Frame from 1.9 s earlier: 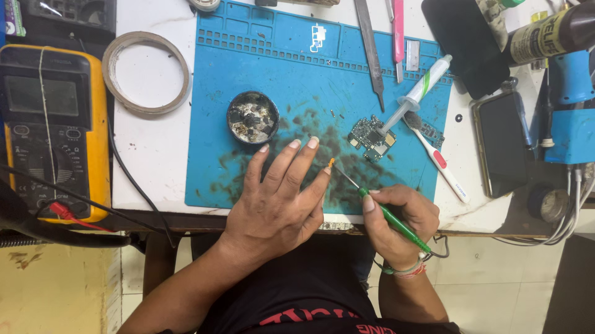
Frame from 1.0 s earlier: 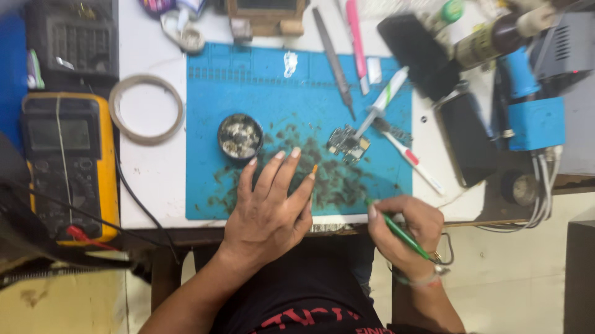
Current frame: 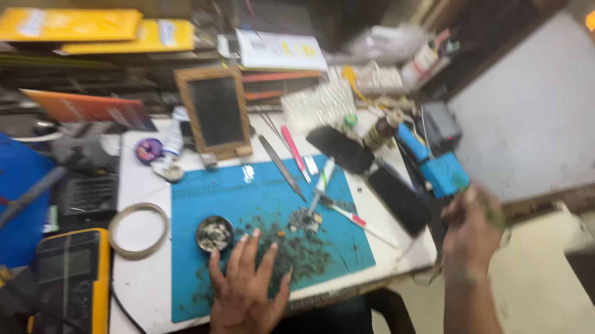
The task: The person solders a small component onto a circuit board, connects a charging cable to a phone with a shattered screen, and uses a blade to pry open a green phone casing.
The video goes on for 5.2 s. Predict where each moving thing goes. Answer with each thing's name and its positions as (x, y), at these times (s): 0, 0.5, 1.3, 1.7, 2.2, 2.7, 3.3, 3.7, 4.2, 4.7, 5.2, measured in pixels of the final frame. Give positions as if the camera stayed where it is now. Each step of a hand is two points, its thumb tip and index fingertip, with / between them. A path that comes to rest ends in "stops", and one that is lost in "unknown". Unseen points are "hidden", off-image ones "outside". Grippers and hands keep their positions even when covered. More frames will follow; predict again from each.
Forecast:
green soldering iron: (476, 199) (508, 97) (473, 79) (473, 79) (473, 79) (473, 79) (473, 79) (473, 79) (473, 79) (473, 79) hidden
white and green flux syringe: (322, 183) (322, 183) (322, 183) (320, 137) (311, 165) (255, 216) (247, 232) (260, 219) stops
metal tweezers: (273, 127) (273, 127) (273, 127) (273, 127) (273, 127) (273, 127) (273, 127) (260, 76) (260, 157) (289, 172) (352, 224)
left hand: (286, 279)/(272, 248) (285, 245)/(268, 222) (290, 234)/(274, 211) (287, 230)/(270, 208) (285, 239)/(269, 211) (255, 229)/(243, 195) (252, 235)/(230, 222) (262, 228)/(245, 212) (257, 228)/(244, 210) (252, 226)/(242, 209) (250, 224)/(244, 210)
right hand: (470, 198)/(470, 194) (510, 91)/(502, 90) (376, 151)/(374, 142) (331, 146)/(312, 130) (325, 180)/(308, 169) (282, 232)/(267, 226) (276, 92)/(287, 92) (283, 95)/(290, 95) (265, 154)/(269, 152) (265, 170)/(265, 159) (341, 225)/(346, 218)

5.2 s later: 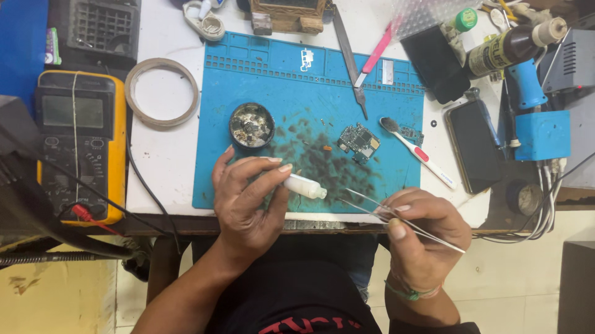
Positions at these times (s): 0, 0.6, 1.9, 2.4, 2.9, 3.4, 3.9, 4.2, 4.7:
white and green flux syringe: (297, 185) (301, 189) (230, 77) stops
metal tweezers: (402, 221) (393, 221) (387, 174) (347, 174) (339, 174) (342, 173) (346, 175) (366, 166) (366, 59)
left hand: (288, 186)/(289, 170) (288, 188)/(298, 177) (328, 184)/(315, 148) (322, 178)/(321, 153) (320, 177)/(321, 152) (320, 177)/(321, 151) (319, 179)/(321, 151) (320, 179)/(317, 158) (317, 176)/(310, 162)
right hand: (392, 220)/(401, 214) (379, 218)/(391, 210) (400, 187)/(395, 166) (353, 191)/(355, 178) (343, 194)/(343, 180) (345, 191)/(346, 178) (350, 192)/(352, 180) (367, 176)/(371, 160) (346, 162)/(338, 136)

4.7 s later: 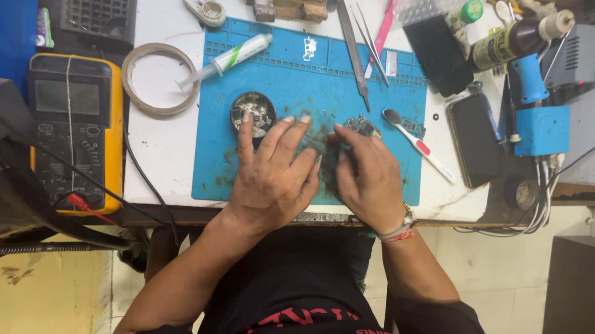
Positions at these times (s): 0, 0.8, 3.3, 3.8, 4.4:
green soldering iron: hidden hidden hidden (387, 188) (375, 196)
left hand: (316, 166)/(309, 152) (317, 170)/(313, 155) (320, 185)/(318, 155) stops
right hand: (345, 153)/(339, 127) (343, 169)/(350, 142) outside (376, 184)/(378, 173) (363, 185)/(368, 181)

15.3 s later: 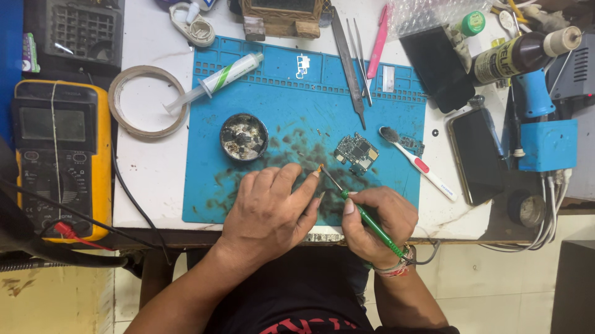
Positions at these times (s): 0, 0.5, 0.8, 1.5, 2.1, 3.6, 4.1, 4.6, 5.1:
green soldering iron: (363, 214) (364, 213) (363, 213) (363, 214) (364, 211) outside outside outside outside
right hand: (350, 199)/(356, 197) (351, 200)/(356, 196) (350, 200)/(356, 198) (351, 202)/(357, 199) (351, 200)/(357, 198) outside outside outside (509, 143)/(514, 135)

